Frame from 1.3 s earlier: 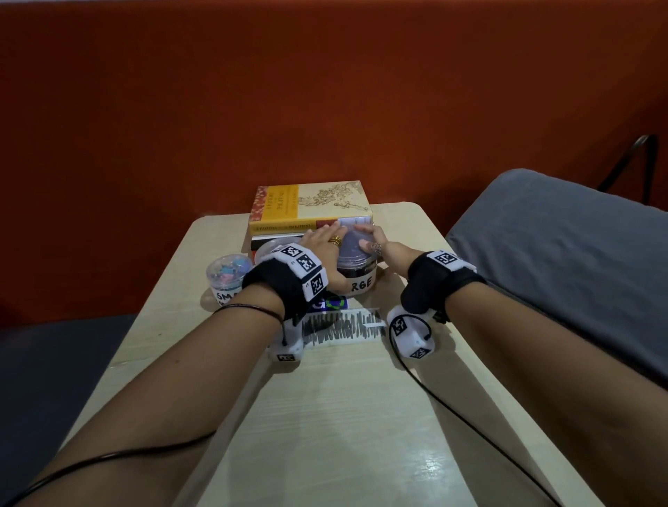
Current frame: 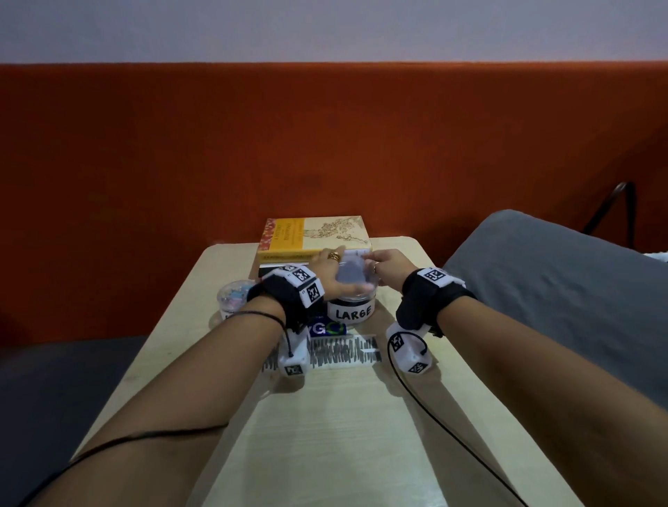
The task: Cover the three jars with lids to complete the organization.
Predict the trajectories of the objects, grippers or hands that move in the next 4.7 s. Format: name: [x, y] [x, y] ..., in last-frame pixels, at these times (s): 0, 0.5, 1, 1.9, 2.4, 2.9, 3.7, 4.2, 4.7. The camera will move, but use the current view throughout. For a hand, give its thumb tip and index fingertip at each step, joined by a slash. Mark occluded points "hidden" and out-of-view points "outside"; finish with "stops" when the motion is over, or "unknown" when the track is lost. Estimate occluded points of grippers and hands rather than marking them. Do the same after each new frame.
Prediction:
large clear plastic jar lid: [352, 269] [329, 233] [345, 247] [340, 250] [345, 249] [364, 272] [355, 284] stops
left hand: [369, 292]/[347, 277] [344, 238]/[335, 247] [360, 251]/[351, 249] [342, 263]/[319, 274] [358, 258]/[351, 252] [381, 292]/[350, 275] [362, 314]/[350, 260] [371, 300]/[347, 259] [366, 309]/[337, 281]
right hand: [372, 265]/[360, 260] [357, 261]/[352, 253] [349, 276]/[358, 281] [354, 284]/[351, 263] [357, 283]/[363, 266] [383, 238]/[374, 257] [365, 266]/[365, 274] [363, 257]/[361, 263] [364, 257]/[361, 268]

